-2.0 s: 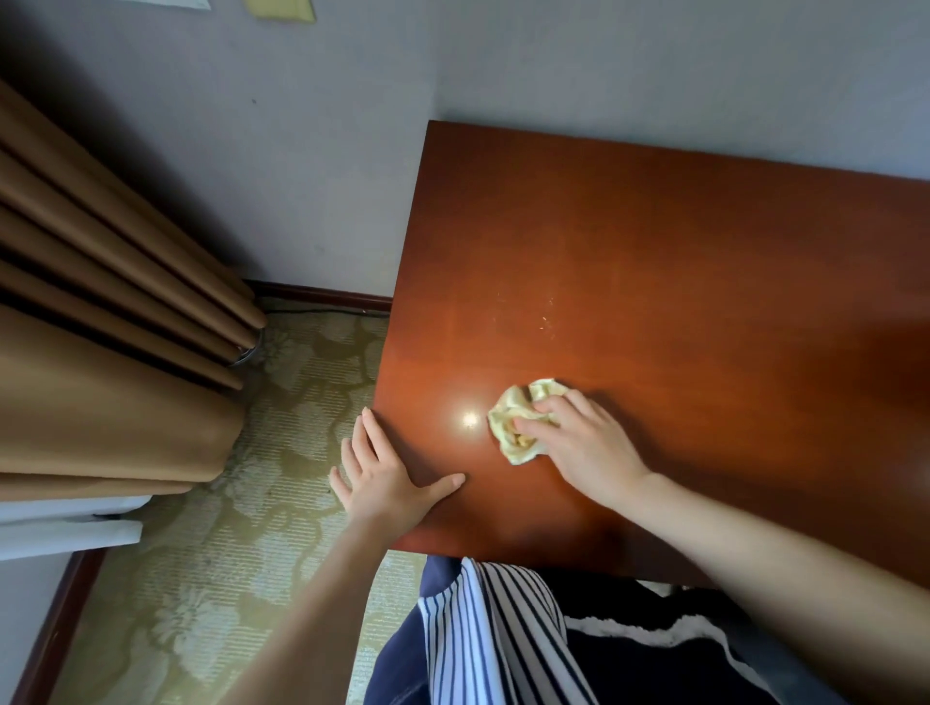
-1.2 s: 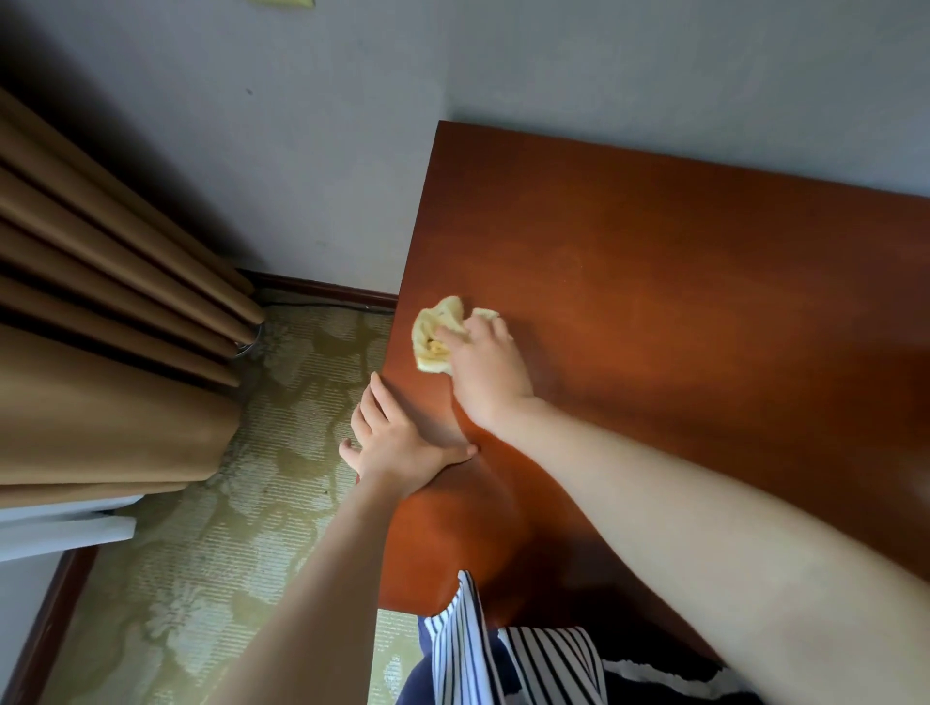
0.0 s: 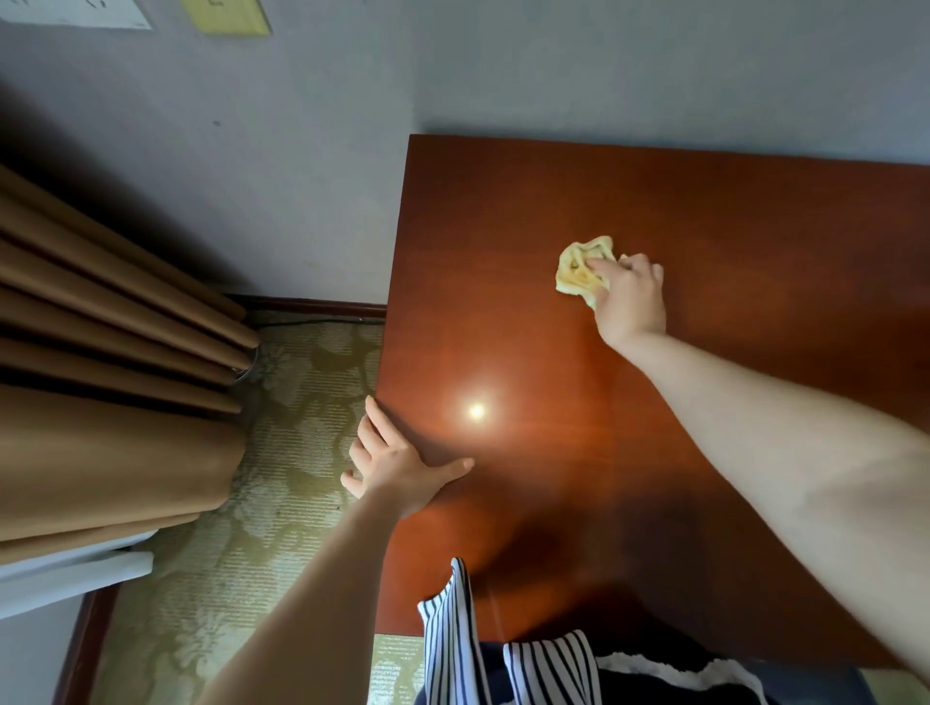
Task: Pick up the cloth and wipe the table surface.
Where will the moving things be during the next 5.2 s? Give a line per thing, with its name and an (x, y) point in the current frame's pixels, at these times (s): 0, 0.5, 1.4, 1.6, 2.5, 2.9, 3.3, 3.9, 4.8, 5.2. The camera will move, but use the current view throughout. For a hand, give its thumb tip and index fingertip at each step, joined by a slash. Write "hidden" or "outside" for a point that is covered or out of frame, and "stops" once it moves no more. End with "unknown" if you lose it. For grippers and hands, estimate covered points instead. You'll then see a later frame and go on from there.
pale yellow cloth: (587, 269) (508, 298) (422, 335) (411, 309) (505, 443) (516, 263) (541, 174) (567, 374) (611, 198) (574, 385)
left hand: (474, 459)/(361, 397) (475, 460)/(361, 397) (464, 489)/(365, 394) (464, 487)/(363, 393) (455, 409)/(367, 365) (465, 312)/(379, 276) (474, 317)/(381, 266) stops
right hand: (609, 285)/(594, 255) (530, 325)/(498, 291) (446, 341)/(417, 323) (433, 318)/(406, 298) (539, 437)/(500, 439) (537, 268)/(511, 247) (564, 189)/(545, 165) (593, 393)/(561, 376) (632, 213)/(610, 191) (601, 408)/(570, 392)

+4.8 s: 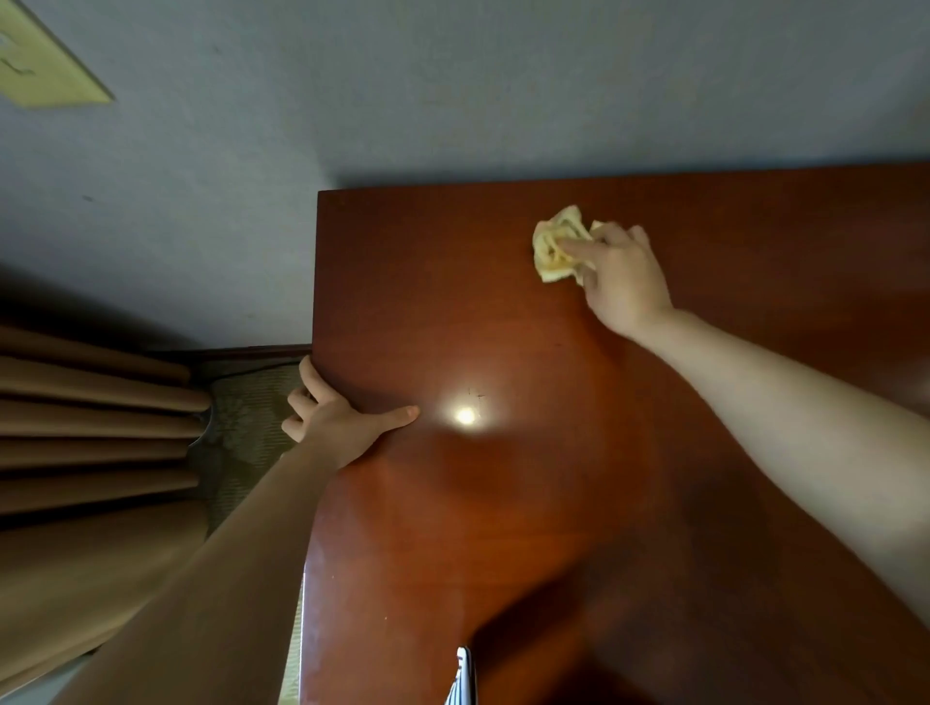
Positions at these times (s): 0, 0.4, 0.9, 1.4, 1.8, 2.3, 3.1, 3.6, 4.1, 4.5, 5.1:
pale yellow cloth: (562, 244) (541, 484) (507, 267) (493, 228) (501, 425) (461, 289) (400, 300) (397, 340) (361, 203) (342, 261) (465, 263)
left hand: (413, 405)/(303, 356) (415, 404)/(303, 355) (416, 407)/(306, 354) (418, 410)/(306, 356) (417, 408)/(302, 357) (422, 408)/(306, 355) (420, 416)/(305, 356) (419, 426)/(304, 357) stops
right hand: (589, 261)/(561, 235) (576, 508)/(538, 496) (530, 271)/(500, 248) (518, 239)/(491, 215) (534, 436)/(497, 427) (487, 297)/(454, 279) (425, 308)/(386, 304) (422, 340)/(381, 341) (377, 211)/(357, 195) (366, 278)/(322, 266) (483, 284)/(460, 255)

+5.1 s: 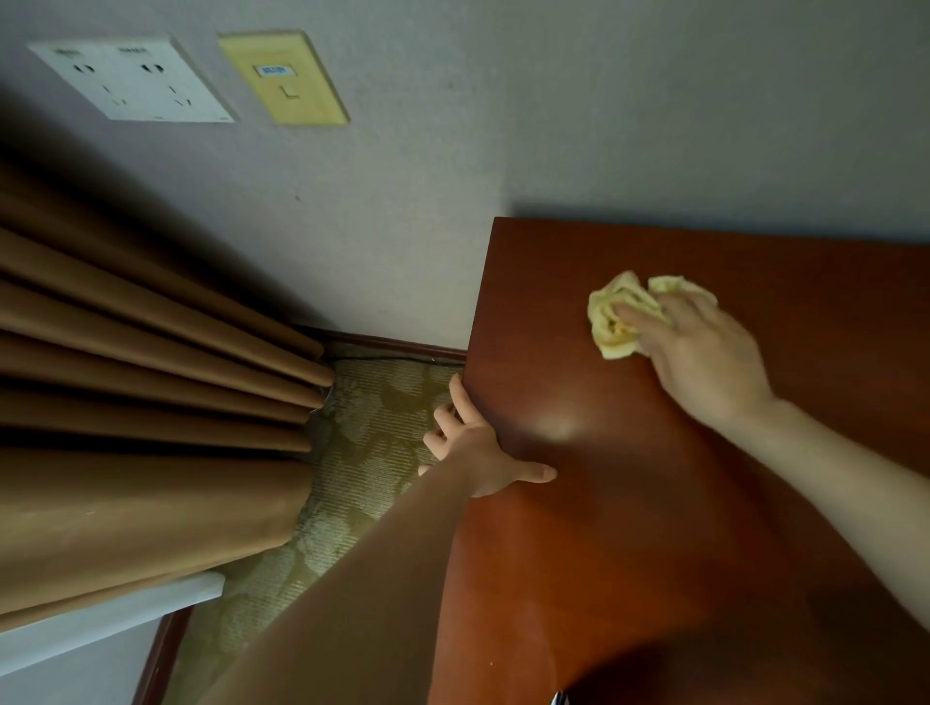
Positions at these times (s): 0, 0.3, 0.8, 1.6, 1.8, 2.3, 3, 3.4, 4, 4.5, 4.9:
pale yellow cloth: (632, 311) (617, 230) (529, 227) (623, 308) (642, 252) (522, 312) (514, 633) (635, 528) (608, 335) (457, 569) outside
left hand: (552, 475)/(449, 372) (553, 474)/(451, 370) (552, 475)/(450, 371) (551, 473)/(450, 371) (548, 473)/(448, 371) (535, 430)/(458, 376) (405, 627)/(406, 580) (403, 650)/(397, 608) (405, 658)/(400, 609) outside/(424, 680) outside
right hand: (648, 337)/(629, 302) (627, 251)/(612, 212) (528, 254)/(495, 219) (635, 331)/(609, 302) (641, 269)/(628, 238) (535, 337)/(492, 302) outside/(509, 683) (648, 577)/(626, 545) (578, 368)/(573, 333) (441, 629)/(414, 571) outside

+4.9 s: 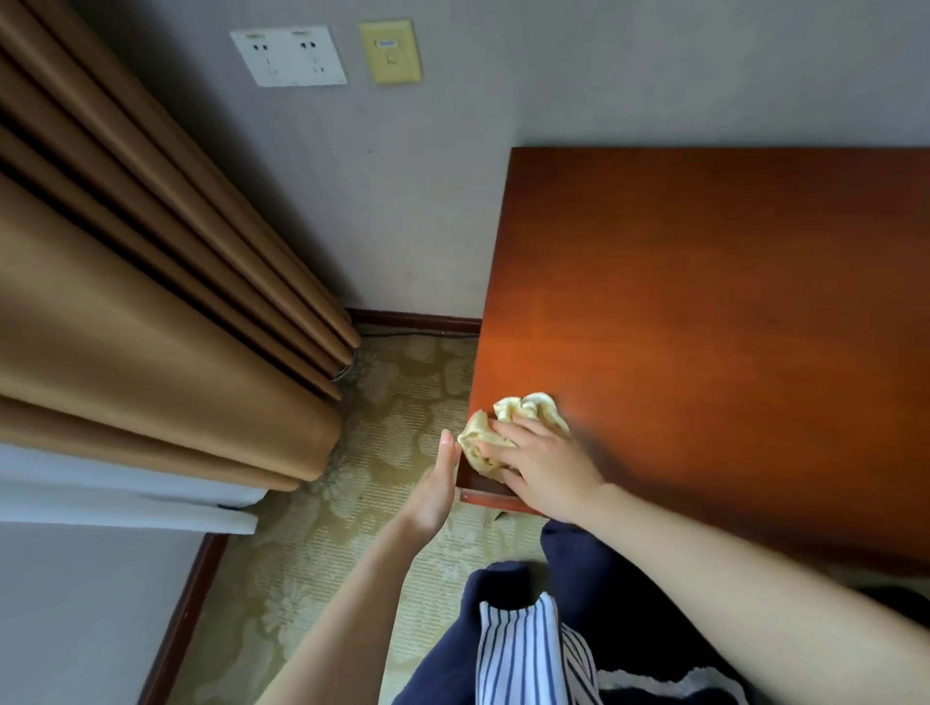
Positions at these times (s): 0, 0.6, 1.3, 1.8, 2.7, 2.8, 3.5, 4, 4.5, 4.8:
pale yellow cloth: (504, 432) (642, 437) (489, 468) (719, 497) (504, 409) (504, 429) (789, 444) (697, 430) (558, 488) (666, 507)
left hand: (448, 429)/(482, 429) (441, 465)/(464, 474) (462, 499)/(466, 476) (487, 510)/(482, 456) (483, 521)/(484, 458) (482, 522)/(484, 458) (496, 502)/(498, 445) (490, 497)/(511, 443) (492, 494)/(506, 450) (497, 502)/(497, 457)
right hand: (494, 468)/(477, 443) (622, 449)/(617, 424) (501, 503)/(463, 471) (698, 526)/(693, 490) (514, 432)/(472, 409) (511, 451)/(476, 436) (784, 471)/(771, 439) (675, 441)/(667, 411) (543, 514)/(540, 483) (645, 516)/(660, 491)

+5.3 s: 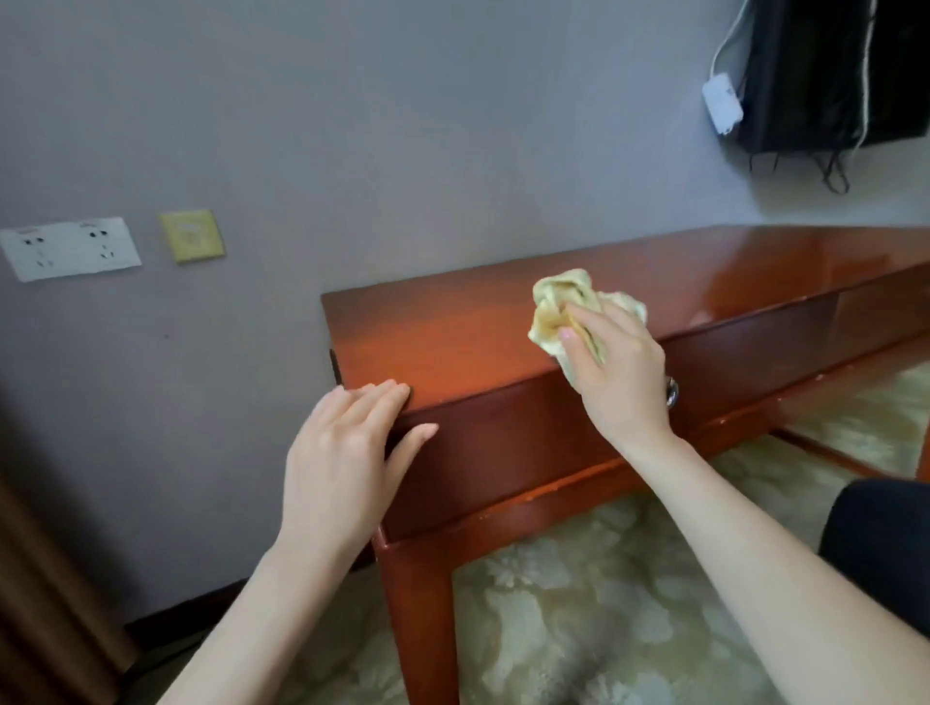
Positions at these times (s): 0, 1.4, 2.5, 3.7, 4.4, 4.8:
pale yellow cloth: (578, 314) (642, 439) (568, 489) (633, 361) (720, 328) (768, 357)
left hand: (427, 422)/(395, 394) (387, 395)/(410, 380) (373, 394)/(407, 381) (629, 334)/(611, 350) (720, 280)/(710, 283) (713, 306)/(703, 303)
right hand: (569, 322)/(567, 301) (623, 459)/(626, 431) (560, 504)/(543, 487) (596, 385)/(580, 377) (722, 334)/(723, 310) (751, 348)/(770, 344)

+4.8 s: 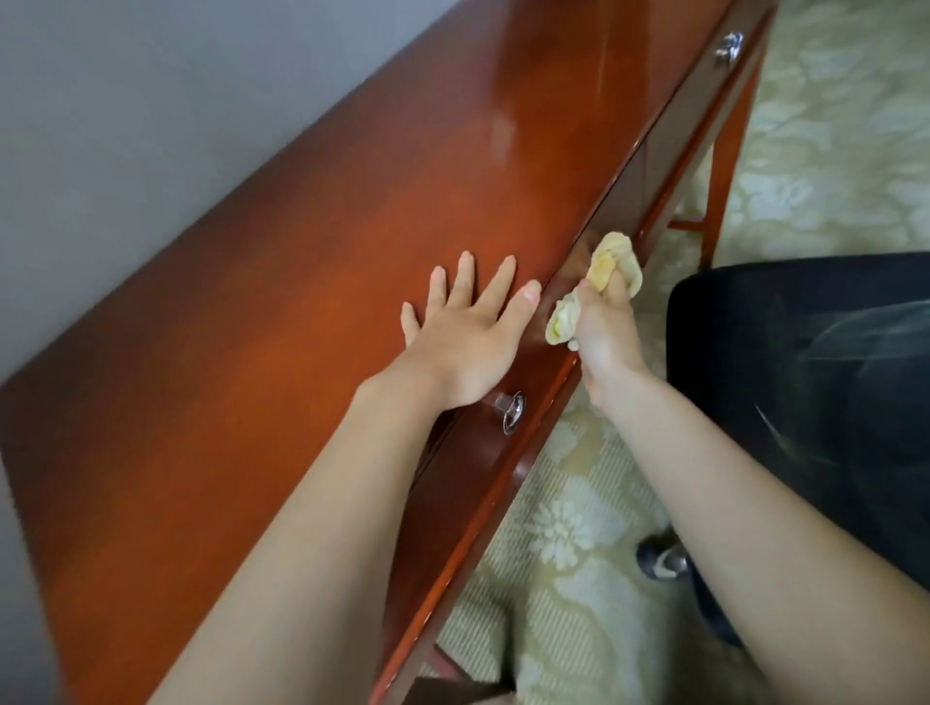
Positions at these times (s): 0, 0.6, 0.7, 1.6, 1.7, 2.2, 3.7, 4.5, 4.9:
pale yellow cloth: (599, 283) (556, 356) (572, 338) (686, 137) (699, 104) (652, 195) (686, 193) (684, 156) (702, 138)
left hand: (528, 285)/(513, 254) (564, 253)/(556, 201) (592, 230)/(585, 170) (645, 102)/(651, 78) (643, 103)/(653, 76) (637, 109)/(645, 85) (640, 108)/(645, 83) (648, 93)/(648, 81) (645, 98)/(649, 82)
right hand: (580, 286)/(595, 258) (539, 350)/(568, 313) (553, 339)/(580, 295) (674, 136)/(680, 102) (684, 110)/(688, 70) (638, 205)/(632, 181) (676, 202)/(690, 170) (671, 171)/(675, 143) (688, 144)/(700, 134)

